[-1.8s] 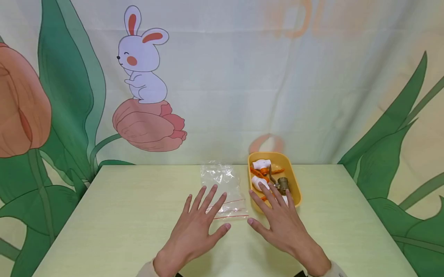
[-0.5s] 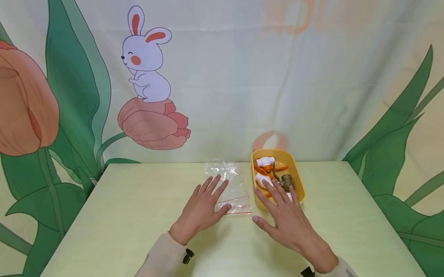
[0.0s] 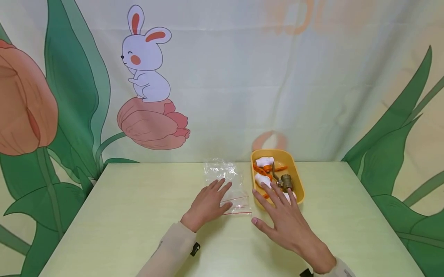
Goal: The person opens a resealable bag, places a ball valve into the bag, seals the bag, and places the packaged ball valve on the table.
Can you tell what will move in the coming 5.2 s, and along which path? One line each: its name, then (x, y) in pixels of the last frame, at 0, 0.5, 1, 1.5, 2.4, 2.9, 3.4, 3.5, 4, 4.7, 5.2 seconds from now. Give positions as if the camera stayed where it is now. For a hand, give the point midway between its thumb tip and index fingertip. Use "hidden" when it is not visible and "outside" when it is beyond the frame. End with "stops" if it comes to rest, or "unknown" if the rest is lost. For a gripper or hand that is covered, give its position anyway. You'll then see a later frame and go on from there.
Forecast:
clear resealable bag with red zip line: (227, 182) (227, 182) (224, 182) (224, 184) (228, 174) (225, 166) (226, 165) (227, 165) (233, 171) (236, 176) (237, 179)
left hand: (225, 187) (224, 191) (220, 194) (221, 187) (218, 169) (216, 165) (220, 166) (221, 167) (226, 170) (226, 173) (231, 178)
right hand: (244, 198) (244, 198) (244, 198) (245, 196) (248, 180) (244, 173) (235, 175) (233, 177) (231, 181) (236, 177) (234, 179)

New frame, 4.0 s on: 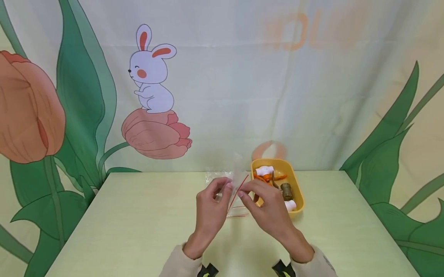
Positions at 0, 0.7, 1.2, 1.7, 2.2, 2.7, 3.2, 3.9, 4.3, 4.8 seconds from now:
clear resealable bag with red zip line: (234, 177) (238, 182) (238, 185) (239, 191) (235, 195) (233, 193) (234, 198) (230, 195) (225, 194) (224, 196)
left hand: (227, 177) (228, 180) (232, 184) (231, 187) (222, 186) (216, 187) (213, 190) (214, 190) (212, 190) (210, 190)
right hand: (232, 187) (236, 184) (235, 185) (233, 190) (239, 189) (245, 188) (247, 189) (246, 188) (256, 175) (255, 175)

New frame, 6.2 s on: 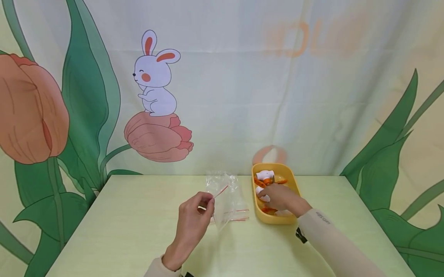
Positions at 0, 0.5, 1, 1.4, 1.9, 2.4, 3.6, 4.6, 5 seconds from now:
white ball valve with orange handle: (282, 212) (276, 212) (276, 213) (278, 214) (280, 210) (271, 204) (269, 180) (248, 178) (234, 189)
right hand: (252, 195) (251, 197) (252, 199) (254, 198) (261, 191) (262, 183) (267, 165) (263, 165) (252, 174)

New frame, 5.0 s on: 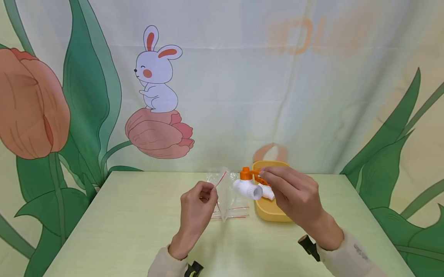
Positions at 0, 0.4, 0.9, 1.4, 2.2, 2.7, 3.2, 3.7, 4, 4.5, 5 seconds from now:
clear resealable bag with red zip line: (225, 192) (226, 193) (228, 194) (229, 197) (232, 203) (231, 205) (230, 209) (228, 207) (226, 204) (225, 201) (225, 199)
white ball valve with orange handle: (247, 185) (236, 193) (235, 194) (235, 197) (234, 203) (232, 210) (227, 220) (226, 217) (224, 215) (223, 213) (223, 210)
left hand: (212, 184) (213, 184) (215, 185) (219, 186) (223, 187) (223, 187) (220, 187) (218, 185) (216, 183) (213, 180) (212, 177)
right hand: (254, 172) (242, 177) (239, 177) (235, 181) (226, 185) (223, 189) (225, 186) (228, 184) (232, 185) (235, 196) (232, 199)

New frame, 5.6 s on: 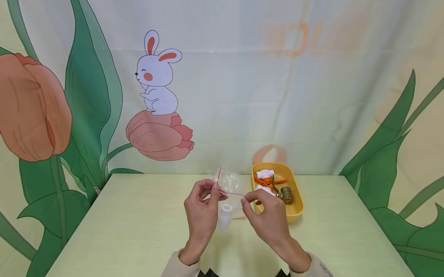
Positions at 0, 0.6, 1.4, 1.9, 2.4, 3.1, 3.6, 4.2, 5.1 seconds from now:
clear resealable bag with red zip line: (227, 200) (232, 204) (240, 205) (241, 210) (235, 214) stops
white ball valve with orange handle: (225, 213) (230, 216) (244, 219) (245, 224) (240, 227) stops
left hand: (214, 180) (214, 181) (222, 177) (231, 182) (232, 189) (232, 191) (233, 191) (231, 191) (228, 191)
right hand: (237, 194) (240, 184) (243, 181) (242, 186) (237, 190) (238, 191) (239, 191) stops

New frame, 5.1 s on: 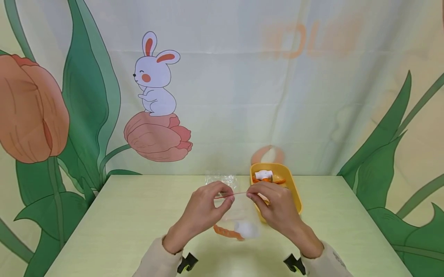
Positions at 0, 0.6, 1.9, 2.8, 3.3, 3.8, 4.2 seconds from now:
white ball valve with orange handle: (241, 229) (242, 227) (245, 223) (246, 223) (246, 223) (246, 224) (250, 222)
left hand: (227, 191) (225, 191) (221, 190) (218, 190) (216, 190) (214, 190) (212, 190)

